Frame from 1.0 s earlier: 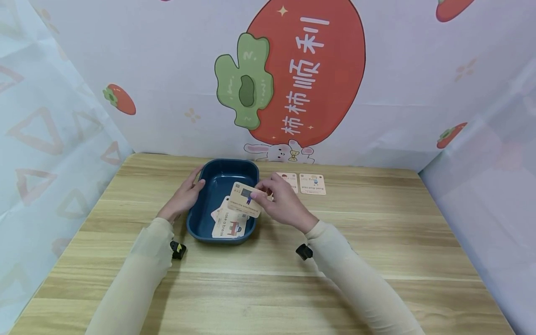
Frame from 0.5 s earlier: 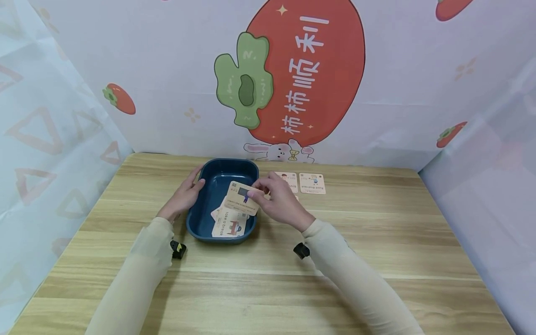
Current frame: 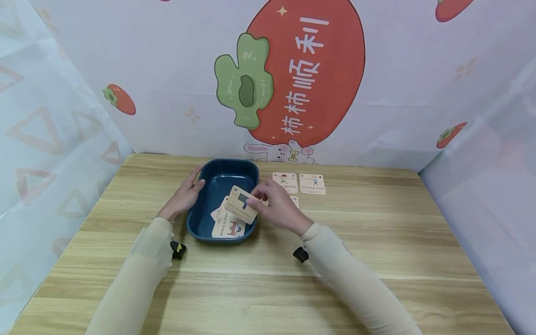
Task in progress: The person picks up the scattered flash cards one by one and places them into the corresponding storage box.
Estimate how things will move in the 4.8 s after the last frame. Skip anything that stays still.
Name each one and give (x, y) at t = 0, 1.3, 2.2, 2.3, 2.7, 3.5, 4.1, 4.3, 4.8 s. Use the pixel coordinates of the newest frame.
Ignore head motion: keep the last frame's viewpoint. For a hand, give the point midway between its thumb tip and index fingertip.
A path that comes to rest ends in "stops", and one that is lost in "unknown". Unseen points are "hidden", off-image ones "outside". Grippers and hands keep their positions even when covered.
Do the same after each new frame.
flash card with blackboard picture: (242, 205) (226, 224) stops
right hand: (247, 203) (247, 210) (274, 205) (277, 206) (285, 207) (290, 210) stops

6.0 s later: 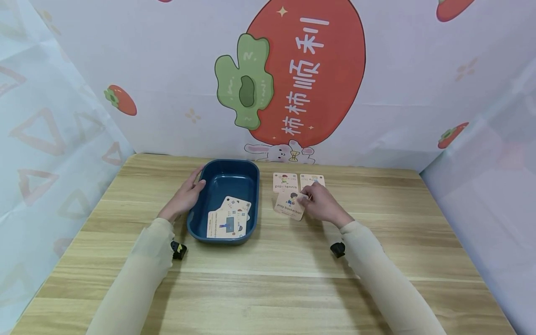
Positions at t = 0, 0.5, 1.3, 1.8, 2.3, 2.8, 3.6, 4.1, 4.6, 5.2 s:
play basketball flash card: (291, 204) (290, 199) (276, 190) (265, 188) (252, 191) (244, 196) (246, 207) (234, 221) stops
right hand: (300, 201) (299, 196) (288, 189) (276, 187) (262, 189) (254, 194) (251, 204) (252, 204) (264, 201) (283, 199)

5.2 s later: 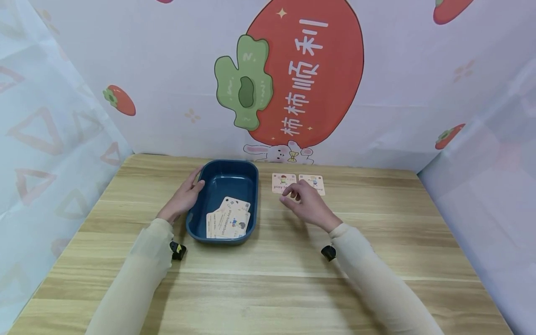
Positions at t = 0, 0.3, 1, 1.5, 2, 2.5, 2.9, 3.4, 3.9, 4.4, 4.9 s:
play football flash card: (312, 183) (312, 183) (312, 183) (312, 183) (312, 183) (312, 183) (311, 184) (311, 184) (312, 187) (315, 190) (314, 194)
right hand: (282, 199) (290, 198) (308, 196) (313, 193) (315, 191) (316, 187) (317, 185) (318, 185) (320, 189) (326, 189) (328, 193)

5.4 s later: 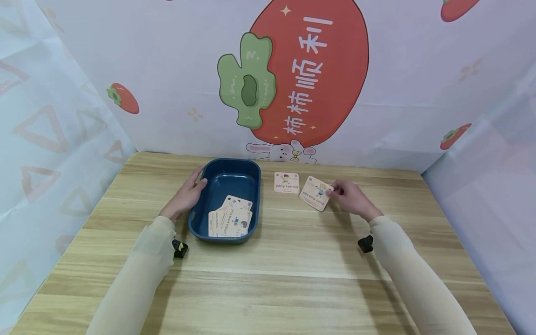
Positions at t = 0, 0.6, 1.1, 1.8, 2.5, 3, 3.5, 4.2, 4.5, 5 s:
play football flash card: (316, 194) (310, 191) (303, 188) (292, 186) (276, 188) (266, 190) (259, 194) (248, 200) (246, 204) (242, 208)
right hand: (330, 195) (325, 193) (318, 188) (307, 187) (290, 188) (280, 189) (271, 191) (259, 199) (257, 204) (251, 207)

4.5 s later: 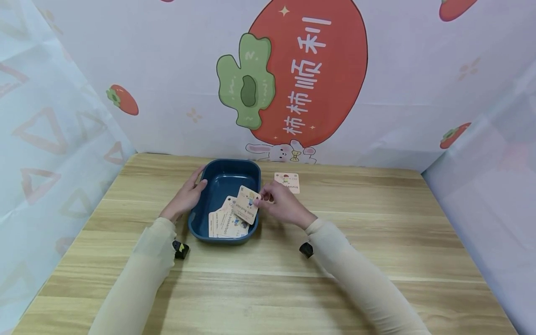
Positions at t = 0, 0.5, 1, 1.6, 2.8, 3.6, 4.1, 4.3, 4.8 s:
play football flash card: (246, 205) (242, 208) (237, 215) stops
right hand: (256, 204) (251, 207) (252, 206) (260, 199) (287, 189) (290, 185) stops

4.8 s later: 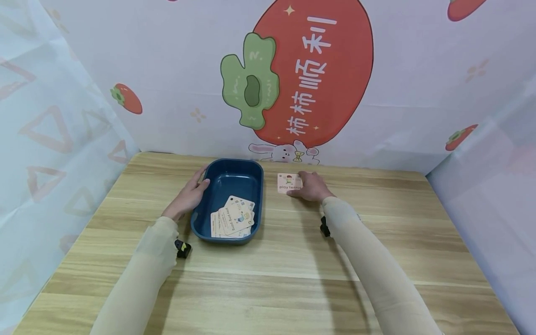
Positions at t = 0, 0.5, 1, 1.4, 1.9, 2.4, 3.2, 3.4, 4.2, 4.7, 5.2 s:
play tennis flash card: (290, 183) (292, 186) (294, 188) (296, 188) (300, 189) (301, 190) (301, 188) (297, 186) (277, 186) (263, 191) (257, 199)
right hand: (294, 184) (297, 186) (300, 188) (303, 189) (307, 190) (309, 190) (312, 189) (307, 187) (286, 186) (271, 190) (260, 194)

